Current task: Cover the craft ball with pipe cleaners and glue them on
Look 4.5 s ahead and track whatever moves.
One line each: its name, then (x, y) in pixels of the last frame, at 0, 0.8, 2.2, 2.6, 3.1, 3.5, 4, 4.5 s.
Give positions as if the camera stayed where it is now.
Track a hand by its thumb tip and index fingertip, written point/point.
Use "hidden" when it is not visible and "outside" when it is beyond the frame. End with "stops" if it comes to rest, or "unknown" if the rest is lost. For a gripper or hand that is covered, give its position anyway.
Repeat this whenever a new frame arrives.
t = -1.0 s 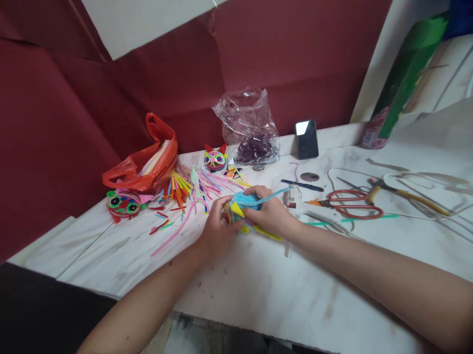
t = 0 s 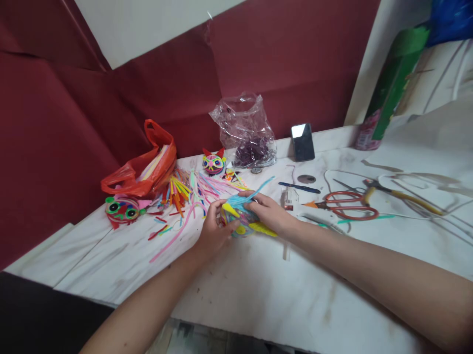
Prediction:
craft ball with blue pipe cleaners and yellow ears: (238, 213) (235, 214) (236, 208) (237, 208) (236, 212) (231, 207) (231, 208) (233, 212)
left hand: (238, 221)/(228, 203) (238, 220)/(227, 204) (229, 210)/(224, 200) (232, 214)/(222, 198) (239, 224)/(225, 195) (218, 202)/(224, 197) (226, 208)/(222, 199) unknown
right hand: (246, 204)/(239, 199) (240, 214)/(234, 209) (270, 186)/(264, 188) (260, 187)/(257, 190) (251, 190)/(246, 198) (257, 176)/(244, 187) (249, 187)/(241, 192) (249, 192)/(245, 190)

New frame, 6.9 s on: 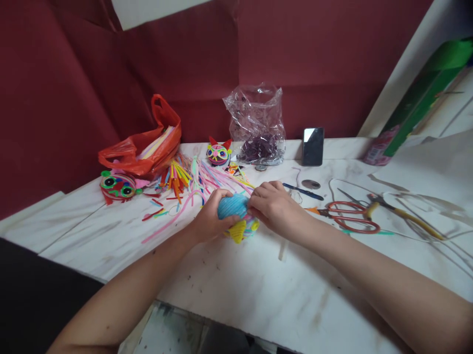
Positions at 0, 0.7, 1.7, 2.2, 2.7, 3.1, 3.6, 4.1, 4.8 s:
right hand: (247, 208)/(251, 211) (260, 198)/(259, 203) (259, 207)/(261, 209) (245, 214)/(250, 219) (247, 211)/(249, 217) (242, 212)/(244, 216) (242, 212)/(248, 217) (250, 206)/(255, 211) (247, 208)/(253, 212)

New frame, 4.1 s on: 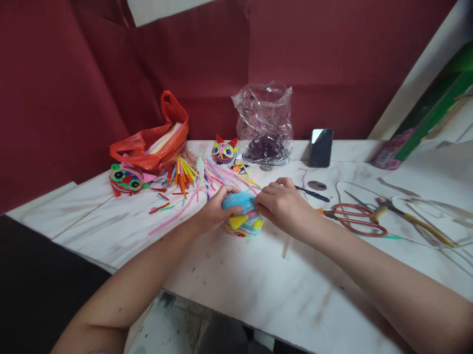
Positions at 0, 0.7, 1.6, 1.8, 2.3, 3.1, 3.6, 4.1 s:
craft ball with blue pipe cleaners and yellow ears: (242, 212) (243, 212) (245, 216) (246, 214) (236, 199) (238, 207) (240, 209) (244, 211)
left hand: (244, 208)/(239, 194) (250, 213)/(240, 196) (253, 217)/(244, 198) (250, 212)/(241, 195) (228, 188)/(226, 183) (236, 199)/(231, 190) (238, 195)/(231, 191) (246, 200)/(237, 195)
right hand: (256, 203)/(260, 208) (253, 205)/(258, 209) (260, 205)/(261, 212) (264, 194)/(262, 199) (250, 203)/(251, 195) (252, 213)/(249, 195) stops

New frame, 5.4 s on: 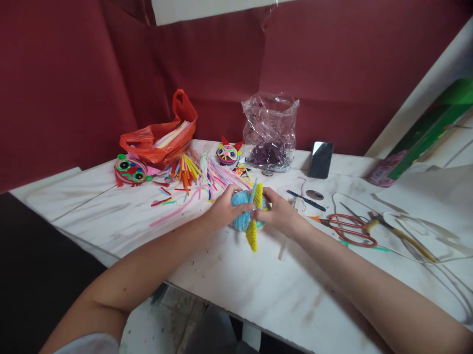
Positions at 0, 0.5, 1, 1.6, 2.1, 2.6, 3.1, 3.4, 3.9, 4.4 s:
craft ball with blue pipe cleaners and yellow ears: (247, 211) (246, 212) (250, 206) (253, 204) (254, 205) (253, 205) (251, 208) stops
left hand: (253, 205)/(243, 194) (251, 200)/(245, 194) (251, 212)/(247, 190) (249, 217)/(250, 188) (249, 217)/(251, 189) (252, 217)/(251, 190) (252, 209)/(248, 191) (251, 209)/(246, 192) (253, 209)/(246, 193) (257, 214)/(247, 192)
right hand: (252, 214)/(253, 197) (251, 213)/(252, 198) (256, 203)/(258, 195) (258, 200)/(260, 194) (258, 200)/(261, 195) (258, 201)/(261, 196) stops

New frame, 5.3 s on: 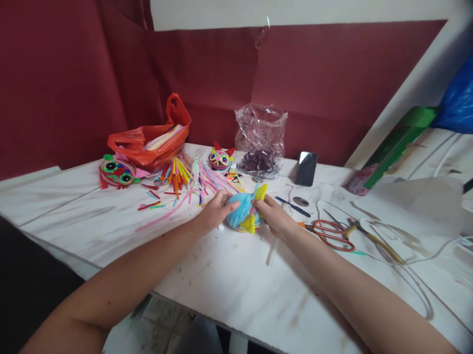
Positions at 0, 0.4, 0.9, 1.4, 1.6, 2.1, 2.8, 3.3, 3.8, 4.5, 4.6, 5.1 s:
craft ball with blue pipe cleaners and yellow ears: (244, 211) (241, 212) (228, 206) (223, 201) (222, 200) (221, 200) (222, 199) (224, 203) (226, 205) stops
white hot glue gun: hidden (288, 215) (288, 215) (288, 215) (288, 215) (288, 215) (296, 211) (282, 214) (274, 218) (271, 220) (273, 220) (275, 220)
left hand: (238, 203)/(234, 198) (246, 215)/(237, 196) (230, 206)/(227, 189) (228, 203)/(222, 185) (227, 202)/(223, 186) (226, 199)/(222, 184) (223, 199)/(222, 185) (226, 210)/(226, 189) (226, 212)/(226, 189) (233, 212)/(227, 189) (233, 210)/(227, 190) (234, 207)/(227, 189)
right hand: (250, 201)/(251, 201) (246, 204)/(249, 203) (252, 193)/(254, 201) (268, 184)/(269, 198) (282, 176)/(282, 187) (290, 212)/(294, 210) (290, 220)/(282, 218) (276, 228)/(266, 229) (271, 231)/(263, 239) (267, 232)/(258, 236) (268, 232)/(259, 235) (270, 233)/(262, 239)

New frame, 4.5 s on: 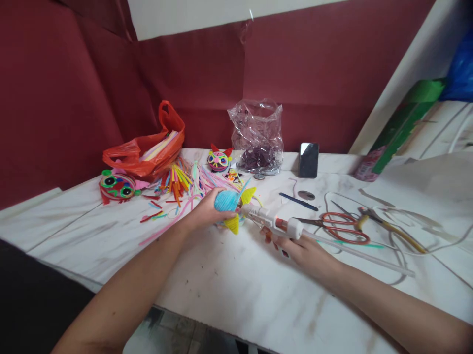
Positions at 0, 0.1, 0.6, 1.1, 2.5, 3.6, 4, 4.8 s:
white hot glue gun: (275, 222) (277, 222) (279, 223) (283, 222) (286, 221) (285, 222) (286, 222) (288, 220)
right hand: (273, 234)/(264, 239) (274, 234)/(265, 238) (276, 235)/(268, 242) (278, 234)/(271, 241) stops

